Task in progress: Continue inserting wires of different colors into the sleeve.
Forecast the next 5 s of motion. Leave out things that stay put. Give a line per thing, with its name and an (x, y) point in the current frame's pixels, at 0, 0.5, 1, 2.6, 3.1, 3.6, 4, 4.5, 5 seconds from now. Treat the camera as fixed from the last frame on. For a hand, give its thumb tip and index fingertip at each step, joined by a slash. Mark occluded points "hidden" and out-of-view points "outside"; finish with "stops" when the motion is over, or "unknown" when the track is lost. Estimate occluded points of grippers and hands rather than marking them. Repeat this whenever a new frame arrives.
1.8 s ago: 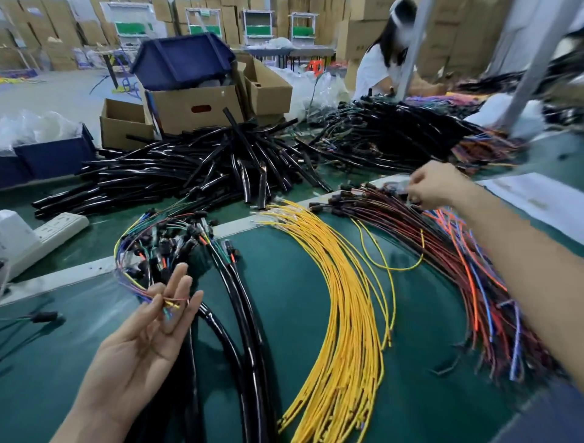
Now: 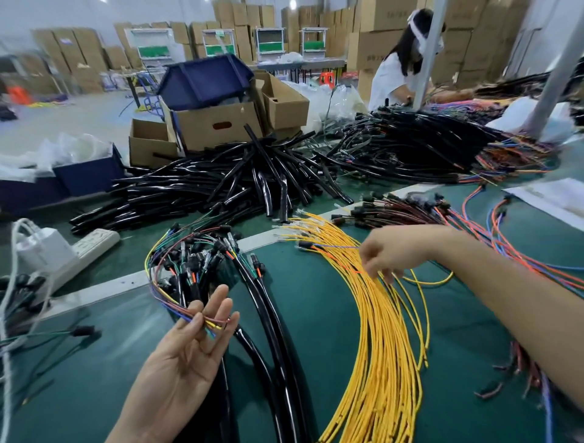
multicolored wire bundle: (160, 294) (157, 296) (158, 292) (163, 280) (151, 270) (135, 255) (130, 217) (123, 219) (134, 220)
orange and blue wire pair: (351, 247) (368, 248) (400, 157) (185, 269) (157, 270) (112, 271) (128, 235) (120, 231) (145, 227)
left hand: (202, 310)/(211, 296) (201, 315)/(202, 308) (198, 309)/(211, 309) (202, 301)/(211, 300) unknown
right hand: (369, 268)/(376, 274) (384, 248)/(384, 249) (404, 64)/(395, 72) (212, 226)/(199, 225) (277, 101)/(258, 102) (114, 230)/(131, 245) (151, 195)/(165, 224) (144, 197)/(154, 224) (152, 203)/(167, 230)

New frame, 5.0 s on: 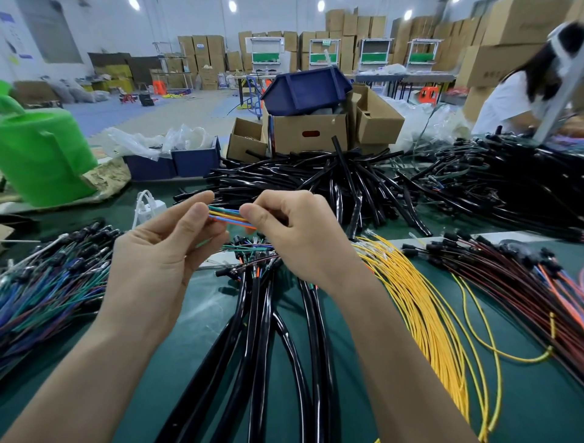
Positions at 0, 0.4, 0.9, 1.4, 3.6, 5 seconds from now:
multicolored wire bundle: (226, 216) (234, 213) (252, 224) (259, 235) (394, 254) (380, 260)
orange and blue wire pair: (233, 223) (237, 220) hidden hidden (384, 291) (381, 288)
black plastic sleeve: hidden hidden hidden hidden (279, 163) (262, 268)
left hand: (202, 212)/(216, 196) (219, 212)/(225, 190) (242, 224)/(252, 211) (254, 235)/(252, 225) (284, 158)/(286, 161) (340, 240)/(352, 237)
right hand: (243, 204)/(248, 229) (242, 200)/(248, 219) (254, 212)/(263, 226) (263, 234)/(275, 241) (373, 224)/(351, 208) (343, 229)/(337, 218)

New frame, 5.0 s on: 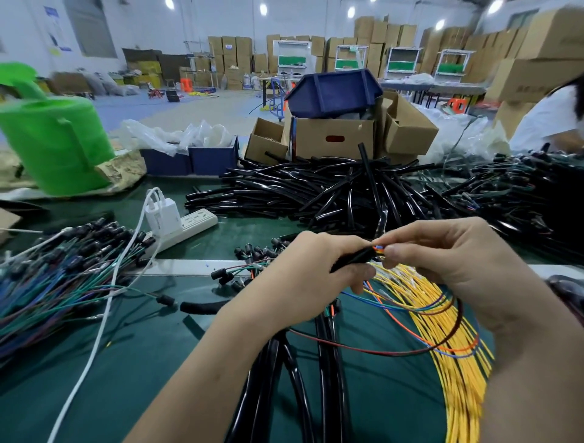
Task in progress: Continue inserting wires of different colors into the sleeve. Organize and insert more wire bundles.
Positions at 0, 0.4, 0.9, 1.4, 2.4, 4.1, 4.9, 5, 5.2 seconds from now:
multicolored wire bundle: (424, 301) (417, 306) (382, 303) (350, 238) (333, 210) hidden hidden hidden hidden
orange and blue wire pair: (424, 340) (426, 337) (376, 276) (342, 234) (332, 206) hidden hidden hidden hidden
black plastic sleeve: (274, 292) (258, 294) (226, 309) (203, 277) (297, 206) hidden outside outside outside
left hand: (370, 268)/(385, 265) (361, 274)/(373, 275) (360, 281)/(366, 273) (320, 231)/(304, 259) (327, 203)/(310, 242) (253, 293)/(250, 296) (255, 397)/(222, 402) (258, 413)/(245, 408) outside/(278, 419)
right hand: (377, 256)/(371, 242) (361, 256)/(362, 255) (326, 231)/(329, 246) (358, 216)/(363, 220) (346, 194)/(345, 208) (183, 277)/(168, 237) outside/(242, 307) outside/(230, 315) outside/(177, 344)

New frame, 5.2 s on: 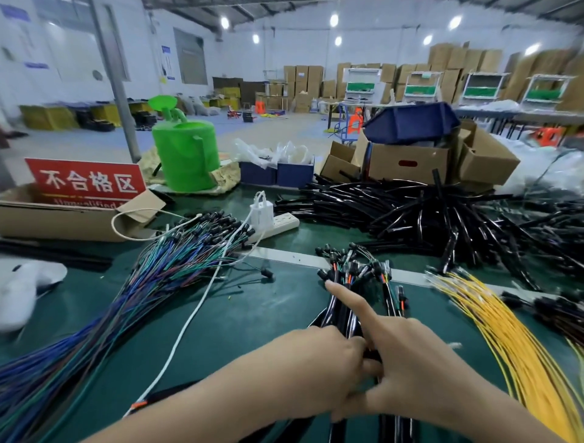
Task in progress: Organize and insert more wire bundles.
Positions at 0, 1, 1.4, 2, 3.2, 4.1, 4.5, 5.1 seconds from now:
black plastic sleeve: (265, 379) (365, 343) hidden hidden (368, 359) (347, 348) stops
blue, green and purple wire bundle: hidden hidden hidden hidden hidden (159, 277) (165, 262) (220, 182)
left hand: (361, 373)/(364, 361) (404, 355)/(372, 357) unknown
right hand: (332, 427)/(322, 279) (370, 348)/(362, 344) unknown

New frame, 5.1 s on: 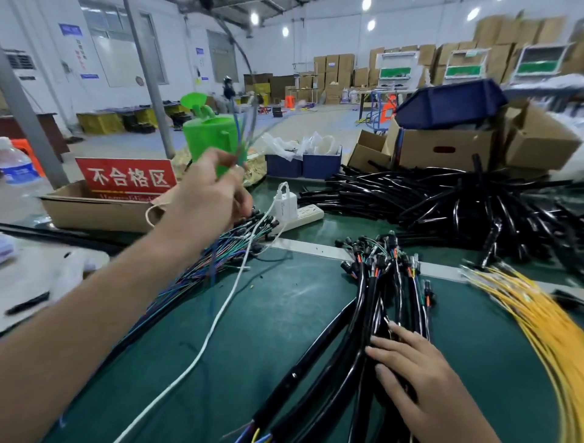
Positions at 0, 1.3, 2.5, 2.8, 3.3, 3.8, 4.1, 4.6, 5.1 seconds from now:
blue, green and purple wire bundle: (237, 169) (417, 238) (422, 292) (433, 295) (427, 309) (434, 306) (435, 301) (433, 306) (440, 304)
yellow wire: hidden hidden (559, 270) (473, 269) (427, 319) (433, 321) (433, 325) stops
left hand: (238, 164)/(248, 167) (372, 343)/(367, 371) (424, 333)/(446, 353) (430, 347)/(452, 355) (423, 347)/(436, 354) (428, 358)/(437, 365) (429, 359)/(436, 368) (428, 365)/(434, 371) (430, 362)/(443, 376)
right hand: (370, 355)/(360, 352) (480, 158)/(458, 176) (576, 97)/(559, 112) (501, 160)/(496, 173) outside outside outside outside outside

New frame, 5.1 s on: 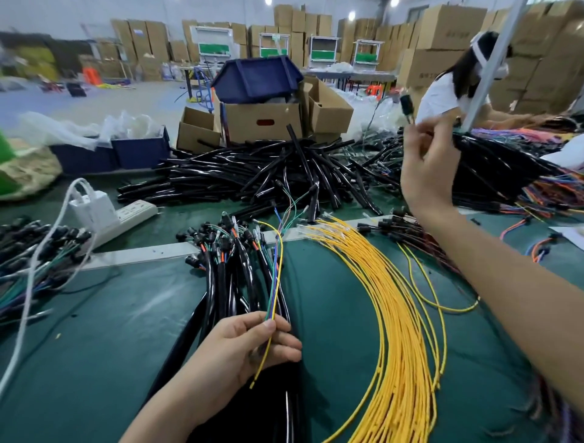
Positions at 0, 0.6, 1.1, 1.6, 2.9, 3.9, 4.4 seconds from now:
blue, green and purple wire bundle: (276, 269) (265, 256) (266, 254) (263, 262) (260, 268) (271, 278) (261, 282)
yellow wire: (277, 292) (240, 285) (258, 277) (260, 286) (260, 292) (272, 303) (266, 317)
red and black wire pair: (424, 174) (341, 222) (399, 243) (412, 272) (266, 282) (281, 279) (268, 277)
left hand: (279, 328)/(291, 334) (261, 314)/(267, 324) (260, 311)/(266, 318) (262, 311)/(264, 324) (262, 314)/(276, 326) (279, 329)/(294, 327) (275, 324)/(288, 329)
right hand: (410, 125)/(407, 135) (347, 96)/(334, 116) unknown

